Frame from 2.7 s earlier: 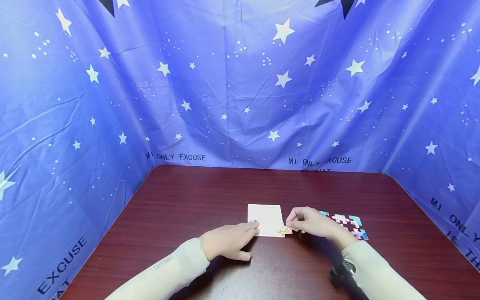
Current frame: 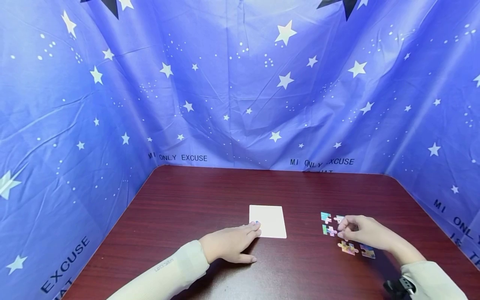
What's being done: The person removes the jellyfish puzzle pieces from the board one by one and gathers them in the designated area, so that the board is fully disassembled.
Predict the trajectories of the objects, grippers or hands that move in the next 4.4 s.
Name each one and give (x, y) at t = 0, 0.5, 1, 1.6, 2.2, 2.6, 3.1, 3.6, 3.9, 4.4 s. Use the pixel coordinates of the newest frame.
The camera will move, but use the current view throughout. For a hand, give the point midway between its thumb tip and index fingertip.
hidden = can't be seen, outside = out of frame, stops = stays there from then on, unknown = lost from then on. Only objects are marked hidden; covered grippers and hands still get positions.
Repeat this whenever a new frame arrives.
yellow and blue puzzle corner piece: hidden hidden hidden (260, 228) (258, 228) (257, 227) (263, 225) (284, 225) (305, 228) (326, 238)
right hand: (344, 236) (312, 228) (277, 227) (266, 227) (263, 227) (263, 227) (268, 222) (289, 222) (310, 225) (331, 234)

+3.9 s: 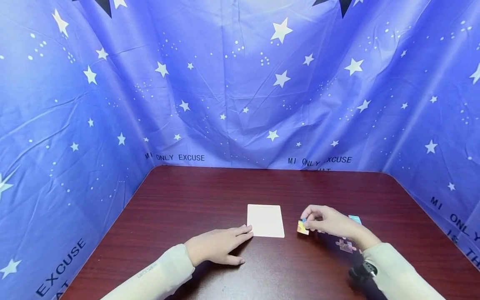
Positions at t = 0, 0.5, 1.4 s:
yellow and blue puzzle corner piece: (303, 227) (324, 237) (329, 243)
right hand: (308, 224) (329, 233) (334, 241)

